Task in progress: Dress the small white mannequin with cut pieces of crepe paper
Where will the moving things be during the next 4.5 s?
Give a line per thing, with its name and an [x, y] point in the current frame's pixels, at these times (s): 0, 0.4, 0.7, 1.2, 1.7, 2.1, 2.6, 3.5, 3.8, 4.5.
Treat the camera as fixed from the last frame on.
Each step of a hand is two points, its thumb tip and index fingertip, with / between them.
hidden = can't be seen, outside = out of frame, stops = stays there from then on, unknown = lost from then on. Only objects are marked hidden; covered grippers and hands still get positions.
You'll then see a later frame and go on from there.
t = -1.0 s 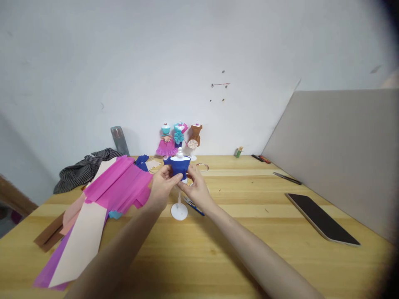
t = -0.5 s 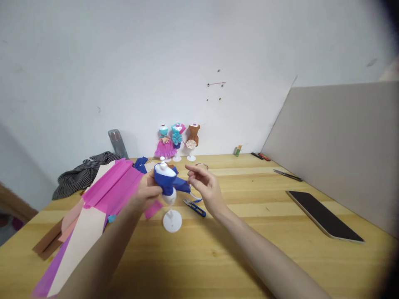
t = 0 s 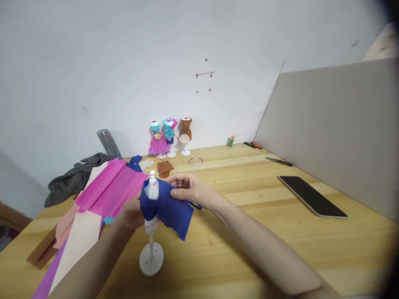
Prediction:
small white mannequin on a stand: [152, 222] [158, 220] [164, 213] [168, 208] [174, 207] [176, 202] [175, 194] [173, 197] [171, 193] [170, 186]
dark blue crepe paper strip: [167, 207] [174, 206] [182, 203] [187, 197] [189, 198] [189, 191] [185, 188] [179, 185] [175, 177] [167, 170]
left hand: [147, 204]/[155, 195] [151, 207]/[159, 201] [161, 201]/[167, 199] [166, 196]/[175, 188] [173, 196]/[177, 185] [176, 197]/[181, 182] [178, 203]/[176, 184] [177, 196]/[181, 178] [172, 186]/[174, 172] [168, 178]/[172, 169]
right hand: [168, 194]/[163, 187] [175, 187]/[174, 191] [183, 185]/[180, 188] [190, 188]/[191, 193] [185, 183]/[186, 188] [186, 173]/[183, 167] [188, 177]/[184, 182] [181, 182]/[175, 174] [186, 172]/[183, 172] [169, 182]/[175, 179]

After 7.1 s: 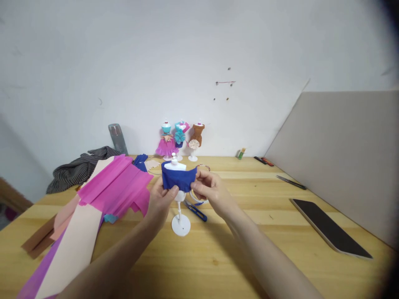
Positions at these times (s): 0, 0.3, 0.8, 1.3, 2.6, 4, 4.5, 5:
small white mannequin on a stand: [179, 192] [180, 193] [178, 192] [170, 188] [173, 189] [173, 188] [174, 184] hidden
dark blue crepe paper strip: [178, 179] [182, 178] [182, 178] [171, 170] [155, 185] [168, 182] [180, 203] [154, 210]
left hand: [178, 186]/[177, 175] [180, 186]/[179, 176] [182, 186]/[177, 173] [174, 179]/[166, 170] [155, 190]/[143, 186] [166, 187]/[167, 192] [170, 203]/[179, 203] [163, 209]/[163, 206]
right hand: [189, 184]/[193, 185] [188, 183]/[188, 179] [190, 180]/[190, 180] [181, 191]/[181, 185] [173, 199]/[175, 202] [172, 200]/[175, 204] [172, 198]/[172, 202] unknown

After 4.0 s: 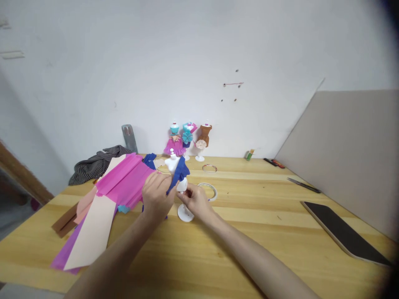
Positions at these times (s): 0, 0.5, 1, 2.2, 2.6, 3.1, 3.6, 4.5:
small white mannequin on a stand: [181, 183] [182, 179] hidden [181, 201] [179, 202] [180, 190] [181, 197] [186, 200]
dark blue crepe paper strip: [176, 176] [188, 194] [164, 201] [141, 206] stops
white tape roll: [206, 192] [206, 192] [206, 192] [206, 192] [205, 191] [208, 189] [198, 192] [224, 227]
tiny blue paper scrap: hidden hidden hidden hidden [205, 200] [209, 193] [203, 191] [217, 225]
left hand: [175, 180]/[176, 184] [179, 193]/[186, 194] [172, 200]/[171, 198] [187, 205]/[183, 209] [187, 212]/[181, 202] [186, 199]/[181, 192] [187, 210]/[184, 202] [220, 242]/[221, 242]

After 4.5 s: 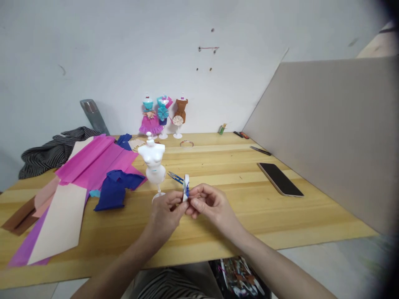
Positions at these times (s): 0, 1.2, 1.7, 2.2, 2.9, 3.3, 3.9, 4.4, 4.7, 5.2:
white tape roll: [186, 189] [183, 202] [180, 202] [183, 202] [190, 214] [196, 215] [194, 209] [197, 171] [183, 151] [183, 170]
tiny blue paper scrap: [188, 191] [199, 186] hidden hidden hidden hidden hidden hidden hidden hidden
left hand: [190, 204]/[192, 204] [182, 219]/[183, 221] [185, 214]/[187, 213] [190, 221]/[190, 218] [194, 225]/[188, 227] [175, 251]/[189, 231] [172, 221]/[179, 222] [157, 185]/[158, 197] [145, 167]/[144, 180] [148, 177]/[148, 189]
right hand: [188, 199]/[190, 198] [200, 187]/[208, 203] unknown

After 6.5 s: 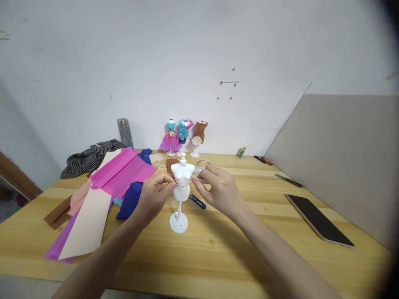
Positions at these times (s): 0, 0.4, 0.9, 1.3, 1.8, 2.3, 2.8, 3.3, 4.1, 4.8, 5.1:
small white mannequin on a stand: [181, 191] [183, 193] [186, 200] [183, 200] [176, 202] [170, 203] [167, 206] [160, 195] [166, 194] [169, 199] [173, 203]
white tape roll: [201, 173] [199, 176] [201, 180] [198, 182] [191, 185] [179, 188] [181, 184] [171, 189] [178, 185] stops
blue thread snips: [197, 201] [197, 201] [197, 201] [197, 201] [197, 201] [197, 201] [197, 201] [197, 201] [210, 206] [193, 206] [197, 208]
left hand: [176, 183]/[174, 186] [180, 183]/[174, 179] [183, 189]/[181, 188] [170, 190]/[178, 193] [176, 192]/[179, 181] [165, 189]/[172, 185] [162, 192]/[172, 189] [154, 181]/[162, 172] [159, 185]/[167, 172] [162, 192]/[173, 176] [167, 200]/[176, 182]
right hand: [196, 177]/[199, 183] [193, 178]/[195, 185] [196, 184]/[198, 193] [193, 185]/[196, 194] [186, 186]/[190, 196] [180, 188]/[181, 195] [171, 186]/[175, 191] [182, 178]/[183, 175] [205, 199]/[203, 204] [193, 198]/[192, 221] [192, 195]/[186, 219]

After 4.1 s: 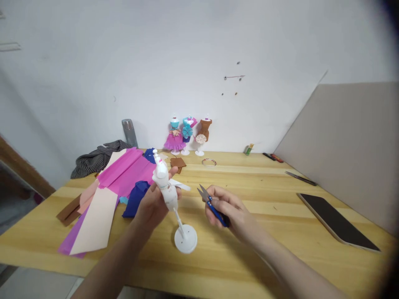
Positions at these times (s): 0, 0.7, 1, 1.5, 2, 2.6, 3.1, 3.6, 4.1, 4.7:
small white mannequin on a stand: [169, 194] [172, 199] [176, 204] [179, 206] [176, 207] [172, 199] [178, 199] [188, 194] [191, 196] [192, 186]
white tape roll: [180, 185] [182, 186] [182, 187] [181, 185] [184, 187] [182, 185] [188, 189] [202, 164] [195, 172] [259, 173]
blue thread snips: [213, 207] [195, 207] [199, 209] [210, 220] [207, 214] [202, 224] [210, 213] stops
left hand: [161, 186]/[170, 172] [164, 193]/[175, 176] [169, 201]/[179, 182] [173, 205]/[179, 189] [169, 206]/[175, 193] [164, 196]/[174, 182] [171, 192]/[180, 184] [183, 186]/[190, 178] [188, 186]/[195, 179] [192, 179]/[194, 170]
right hand: [208, 199]/[207, 205] [195, 199]/[195, 222] [194, 195]/[189, 220] [195, 200]/[196, 224] [195, 201]/[198, 224] [202, 227]/[204, 232] [200, 203]/[192, 188] [202, 179]/[203, 177] [194, 187]/[195, 185] [244, 169]/[249, 173]

